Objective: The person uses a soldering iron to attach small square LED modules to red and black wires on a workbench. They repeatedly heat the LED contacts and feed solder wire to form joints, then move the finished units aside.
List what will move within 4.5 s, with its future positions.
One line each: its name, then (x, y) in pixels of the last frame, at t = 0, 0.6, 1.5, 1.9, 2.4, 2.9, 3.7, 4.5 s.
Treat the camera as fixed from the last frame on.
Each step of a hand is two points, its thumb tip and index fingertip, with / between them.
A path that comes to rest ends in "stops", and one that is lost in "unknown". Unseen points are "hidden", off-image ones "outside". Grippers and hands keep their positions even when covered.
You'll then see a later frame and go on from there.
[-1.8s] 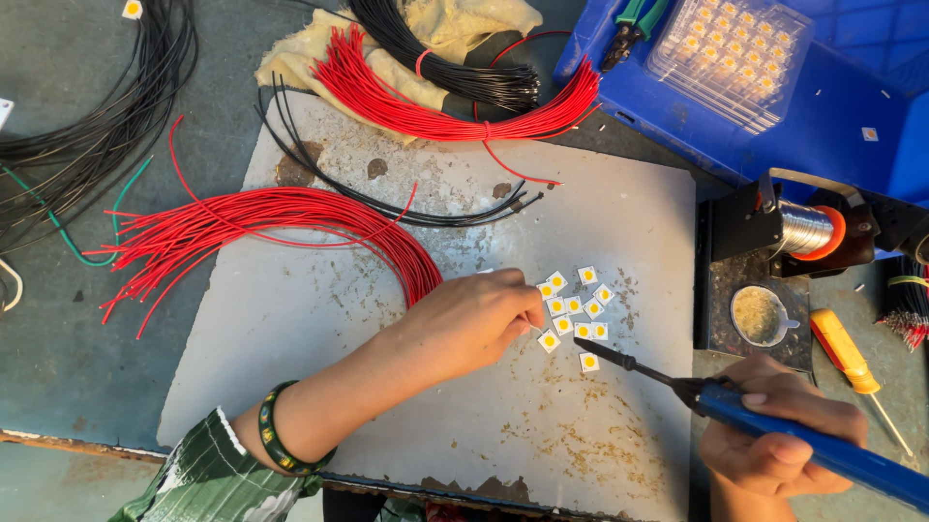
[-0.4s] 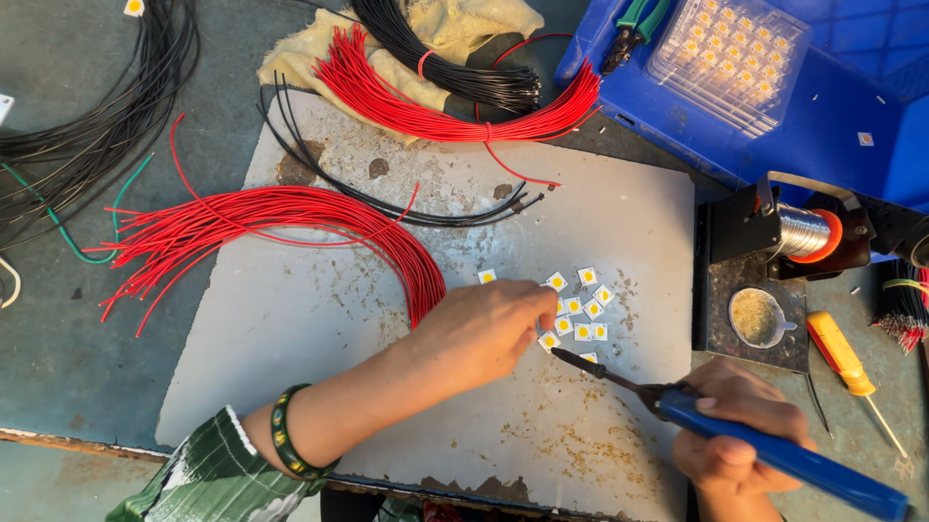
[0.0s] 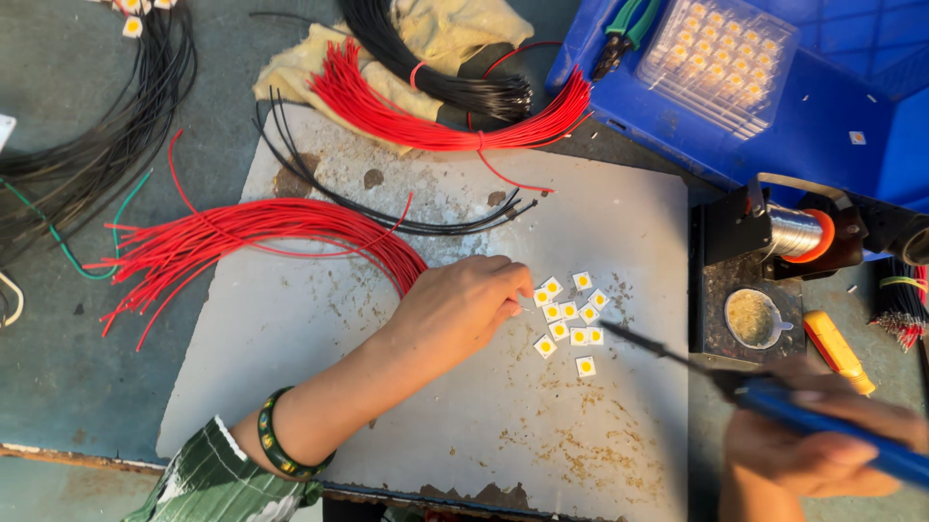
blue soldering iron: (762, 396) (817, 363) (815, 326) (807, 328) (814, 362) (803, 347) (773, 354) (703, 410)
short piece of solder wire: hidden hidden (578, 208) (578, 208) (578, 208) (578, 208) hidden (549, 364)
square white and yellow LED module: (485, 269) (485, 269) (485, 269) (485, 262) (485, 254) (575, 368) (565, 374) (565, 374)
left hand: (516, 306)/(517, 296) (473, 248)/(472, 239) (517, 293)/(547, 292) (474, 273)/(496, 261) (460, 272)/(453, 257) (523, 376)/(531, 350) (545, 237)/(538, 230) (534, 371)/(522, 362)
right hand: (877, 442)/(843, 404) (909, 438)/(886, 390) (891, 399)/(859, 352) (866, 371)/(827, 338) (879, 408)/(844, 368) (895, 411)/(854, 360) (849, 390)/(803, 352) (749, 436)/(724, 398)

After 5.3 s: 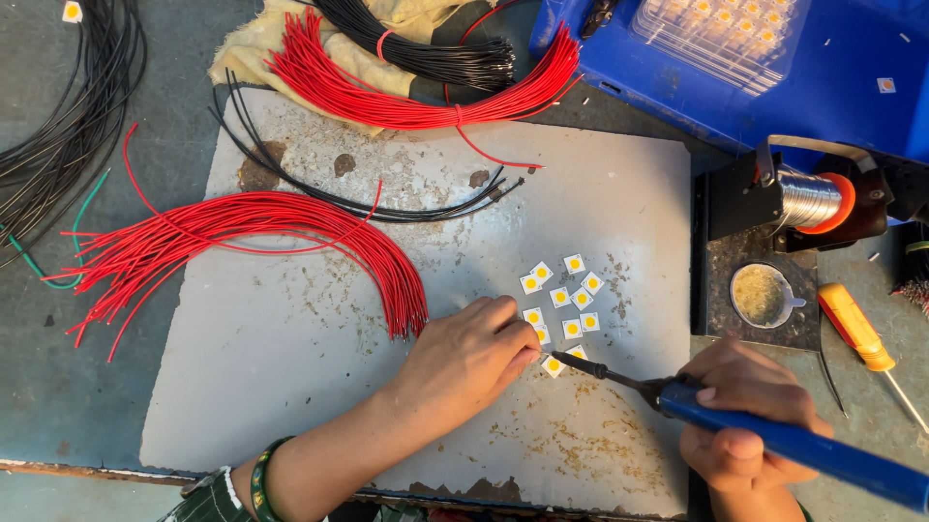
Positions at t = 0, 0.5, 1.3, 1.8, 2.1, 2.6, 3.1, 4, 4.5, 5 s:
blue soldering iron: (703, 407) (728, 419) (704, 409) (719, 407) (712, 425) (702, 429) (698, 431) (814, 310) (871, 282) (836, 308)
short piece of solder wire: (541, 355) (535, 361) (542, 349) (535, 351) hidden hidden hidden hidden (604, 166) (591, 174)
left hand: (535, 356)/(522, 347) (526, 368)/(520, 354) (535, 353)/(519, 343) (527, 350)/(517, 340) (535, 372)/(524, 364) (539, 371)/(525, 362) (542, 372)/(529, 360) (514, 325)/(512, 311) (570, 180)/(576, 157) (505, 282)/(495, 257)
right hand: (756, 444)/(741, 403) (804, 470)/(793, 413) (759, 444)/(744, 397) (790, 455)/(793, 408) (782, 472)/(769, 415) (759, 471)/(742, 416) (744, 473)/(733, 412) (876, 369)/(868, 327) (921, 365)/(922, 309) (902, 380)/(894, 331)

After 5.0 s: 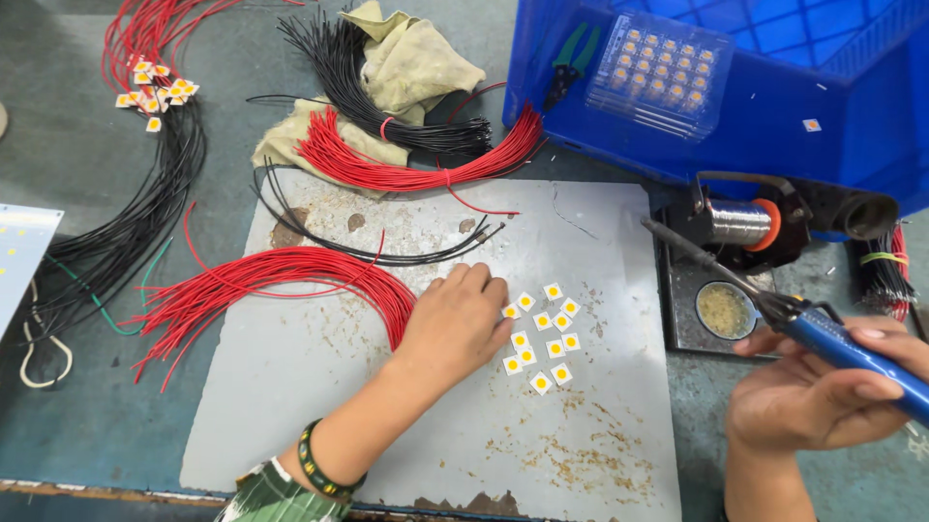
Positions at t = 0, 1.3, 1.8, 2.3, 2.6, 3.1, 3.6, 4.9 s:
blue soldering iron: (810, 328) (822, 366) (819, 350) (781, 340) (815, 375) (726, 389) (713, 410) (661, 421)
square white and yellow LED module: (511, 310) (493, 316) stops
single red wire: hidden (314, 306) (361, 314) (368, 342) (364, 353) (352, 371) (360, 373) (356, 380)
left hand: (508, 326)/(498, 303) (454, 290)/(449, 282) (508, 339)/(506, 333) (523, 383)/(512, 352) (510, 378)/(516, 359) (505, 392)/(502, 376) (513, 396)/(512, 379) (495, 414)/(504, 397)
right hand: (877, 389)/(871, 346) (913, 421)/(829, 392) outside/(871, 352) (892, 373)/(850, 340) outside/(872, 386) (812, 415)/(787, 383) (815, 442)/(764, 391) (717, 446)/(708, 403)

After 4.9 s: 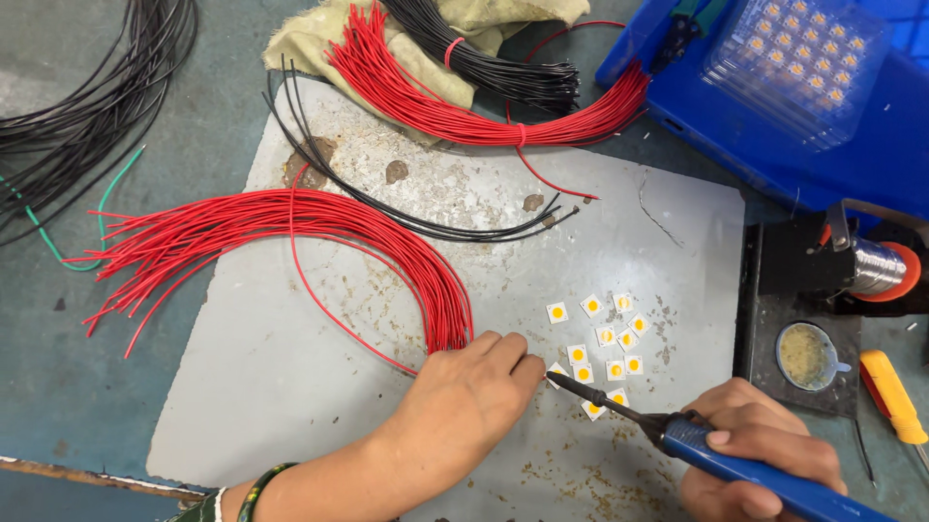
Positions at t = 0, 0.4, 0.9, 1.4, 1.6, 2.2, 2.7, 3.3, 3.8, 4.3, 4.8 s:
blue soldering iron: (697, 442) (698, 443) (693, 446) (678, 450) (679, 449) (672, 446) (753, 427) (796, 399) (832, 333) (825, 316) (822, 329)
square white and yellow LED module: (556, 374) (556, 374) (556, 374) (556, 374) (556, 374) (556, 374) (556, 374) (556, 374) (354, 199) (445, 188) (488, 182)
single red wire: (356, 339) (355, 338) (355, 338) (354, 338) (354, 338) (354, 338) (353, 335) (351, 333) (172, 328) (263, 206) (305, 150)
left hand: (505, 397)/(519, 381) (505, 400)/(521, 383) (509, 396)/(523, 381) (515, 389)/(522, 373) (519, 389)/(524, 371) (521, 385)/(524, 370) (519, 384)/(523, 367) (512, 379)/(517, 366) (307, 233)/(308, 225) outside (436, 205)/(441, 187)
right hand: (768, 488)/(749, 431) (765, 485)/(746, 427) (764, 498)/(754, 437) (734, 488)/(726, 437) (735, 490)/(725, 437) (722, 494)/(723, 446) (802, 447)/(788, 414) (888, 469)/(868, 406) (895, 404)/(833, 346) (898, 390)/(849, 337) (891, 393)/(824, 341)

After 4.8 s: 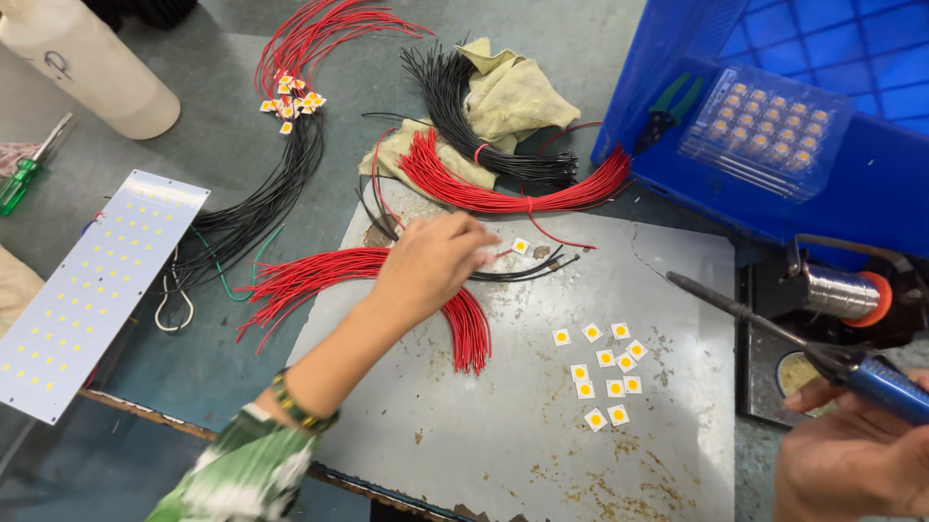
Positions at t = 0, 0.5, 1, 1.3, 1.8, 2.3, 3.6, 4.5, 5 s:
blue soldering iron: (864, 377) (808, 375) (851, 395) (867, 404) (860, 438) (730, 444) (712, 448) (780, 461) (887, 414)
square white and yellow LED module: (585, 389) (585, 389) (585, 389) (585, 389) (585, 389) (585, 389) (585, 389) (585, 389) (588, 354)
single red wire: (395, 229) (417, 233) stops
single red wire: hidden hidden (427, 324) (439, 344) (431, 370) (426, 360) (433, 362) (434, 360) (431, 350)
left hand: (488, 269)/(492, 255) (497, 311)/(503, 307) (559, 352)/(563, 339) (578, 410)/(571, 396) (570, 413)/(560, 401) (570, 406)/(562, 392) (577, 407)/(566, 393) (576, 407)/(565, 393) (570, 366)/(560, 358)
right hand: outside/(876, 392) (906, 420)/(876, 380) outside outside outside/(923, 448) (791, 486)/(789, 434) (742, 485)/(745, 437) (837, 503)/(832, 455) outside/(901, 429)

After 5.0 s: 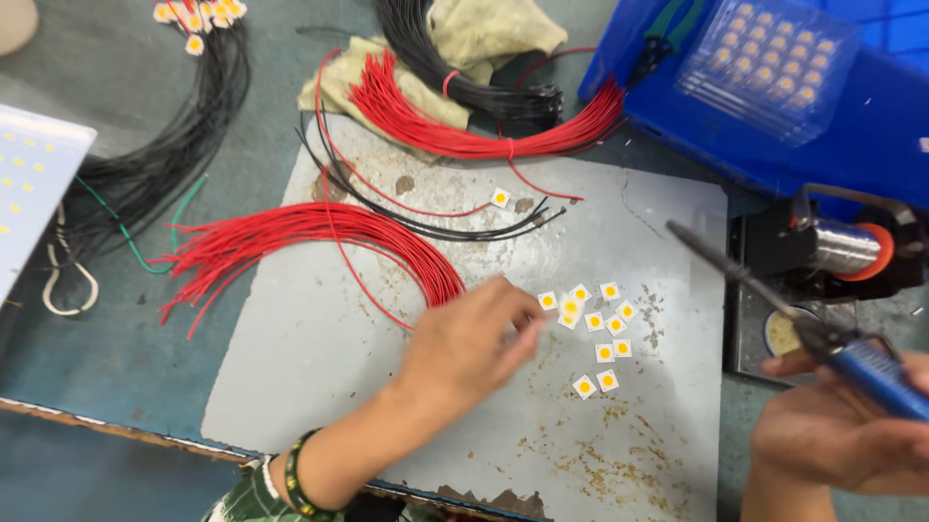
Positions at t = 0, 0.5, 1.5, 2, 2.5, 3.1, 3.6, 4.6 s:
blue soldering iron: (853, 360) (856, 314) (800, 340) (805, 367) (814, 369) (842, 370) (789, 379) (715, 420)
square white and yellow LED module: (584, 387) (584, 387) (584, 387) (584, 387) (598, 390) (593, 393) (563, 374) (563, 374)
square white and yellow LED module: (569, 316) (552, 284) (514, 211) stops
single red wire: (389, 315) (387, 281) (382, 203) stops
single red wire: hidden hidden hidden (385, 446) (402, 422) (409, 409) (363, 396) (388, 405)
left hand: (543, 326)/(533, 318) outside (439, 286)/(449, 283) (549, 413)/(541, 396) (564, 396)/(568, 383) (570, 411)/(577, 386) (512, 362)/(520, 343) (542, 390)/(538, 376)
right hand: (899, 425)/(862, 373) outside/(898, 338) (888, 396)/(866, 351) (922, 427)/(878, 374) outside/(893, 382) outside/(908, 376) (920, 444)/(881, 389) (778, 477)/(769, 402)

